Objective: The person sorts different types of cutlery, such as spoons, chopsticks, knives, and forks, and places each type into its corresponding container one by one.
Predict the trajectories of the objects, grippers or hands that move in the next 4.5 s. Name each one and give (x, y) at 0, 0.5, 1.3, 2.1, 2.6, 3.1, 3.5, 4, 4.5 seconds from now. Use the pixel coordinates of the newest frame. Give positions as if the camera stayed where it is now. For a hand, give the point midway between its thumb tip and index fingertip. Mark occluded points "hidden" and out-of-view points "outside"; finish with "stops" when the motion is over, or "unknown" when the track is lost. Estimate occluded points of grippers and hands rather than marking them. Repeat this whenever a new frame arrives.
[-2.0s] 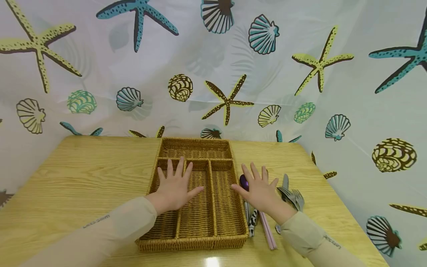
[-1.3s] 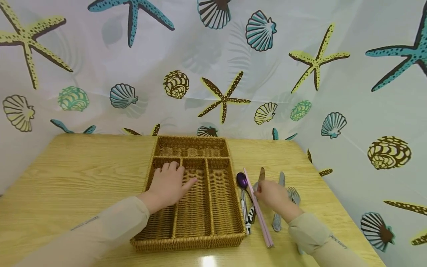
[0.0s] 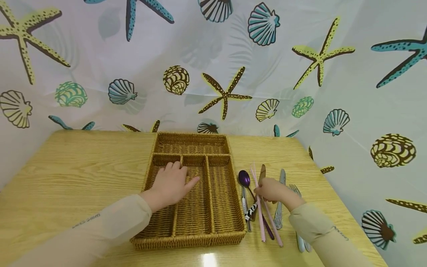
pink chopstick: (258, 203) (257, 191) (236, 168) (210, 150) (198, 144) (195, 148) stops
left hand: (195, 174) (199, 175) (216, 178) (183, 155) (173, 146) (175, 147) (177, 150) (178, 148) (181, 150)
right hand: (256, 191) (257, 180) (234, 165) (242, 174) (260, 174) (260, 175) (260, 177) (265, 190) (262, 201)

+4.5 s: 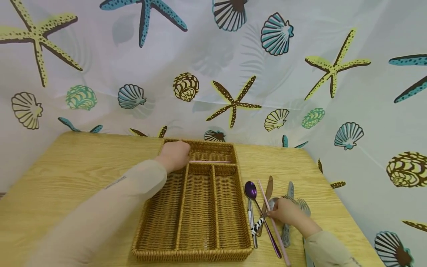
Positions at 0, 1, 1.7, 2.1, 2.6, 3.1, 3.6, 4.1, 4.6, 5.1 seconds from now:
pink chopstick: (273, 220) (255, 194) (236, 178) (238, 172) (221, 156) (206, 155) (205, 159) stops
left hand: (188, 157) (203, 178) (224, 190) (216, 179) (192, 162) (182, 157) (183, 158) (183, 158) (182, 156) (186, 161)
right hand: (270, 213) (256, 186) (239, 173) (238, 175) (265, 177) (275, 179) (280, 181) (281, 182) (279, 187) (269, 208)

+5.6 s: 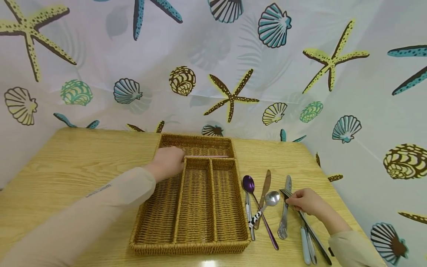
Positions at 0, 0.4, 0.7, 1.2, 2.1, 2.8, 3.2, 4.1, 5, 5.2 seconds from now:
spoon with cow-print handle: (262, 210) (262, 210) (262, 210) (262, 206) (257, 193) (238, 189) (222, 188) (193, 185) (174, 195) (174, 197)
left hand: (183, 163) (184, 164) (184, 164) (185, 165) (191, 167) (200, 170) (211, 176) (196, 177) (177, 184) (177, 187)
right hand: (285, 202) (259, 212) (256, 214) (260, 207) (256, 194) (240, 192) (226, 191) (226, 185) (234, 186) (234, 186)

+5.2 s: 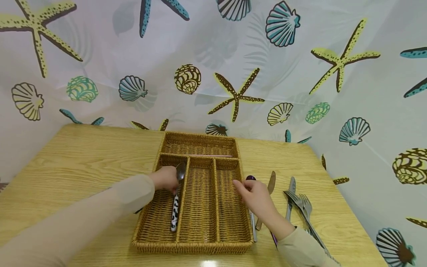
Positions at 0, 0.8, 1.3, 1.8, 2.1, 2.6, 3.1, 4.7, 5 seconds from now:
purple long spoon: (251, 179) (251, 179) (263, 210) (268, 207) (269, 202) (258, 194) (241, 194) (175, 191) (167, 195)
left hand: (180, 186) (180, 184) (180, 186) (180, 172) (181, 166) (187, 166) (193, 168) (185, 173) (177, 175)
right hand: (238, 187) (261, 199) (261, 200) (266, 196) (263, 193) (252, 184) (238, 184) (234, 173) (241, 171)

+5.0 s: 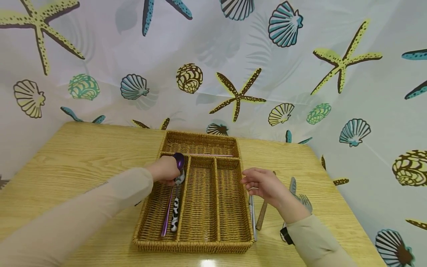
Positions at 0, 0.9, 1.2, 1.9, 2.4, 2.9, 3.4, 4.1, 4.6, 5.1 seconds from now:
purple long spoon: (171, 194) (167, 203) stops
long silver spoon: (253, 208) (253, 208) (253, 207) (252, 205) (257, 195) (248, 192) (234, 190) (217, 190) (183, 191) (175, 191)
left hand: (178, 174) (179, 183) (179, 182) (179, 172) (194, 169) (208, 178) (222, 191) (218, 192) (187, 191) (178, 192)
right hand: (243, 171) (256, 189) (256, 196) (252, 195) (257, 186) (249, 182) (238, 180) (226, 179) (235, 178) (237, 178)

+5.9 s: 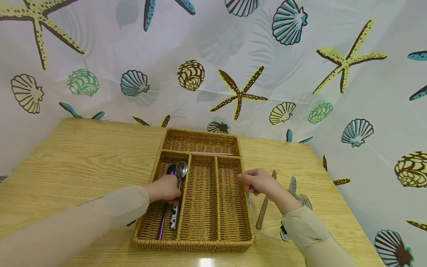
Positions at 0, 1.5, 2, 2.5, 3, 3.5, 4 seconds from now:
long silver spoon: (178, 194) (175, 203) stops
small white-handled spoon: (250, 199) (252, 195) (255, 183) (240, 182) (222, 185) (207, 188) (180, 189)
left hand: (180, 194) (183, 181) (187, 177) (196, 174) (206, 174) (207, 180) (184, 180)
right hand: (239, 177) (253, 197) (254, 187) (242, 186) (225, 190) (211, 194) (221, 187)

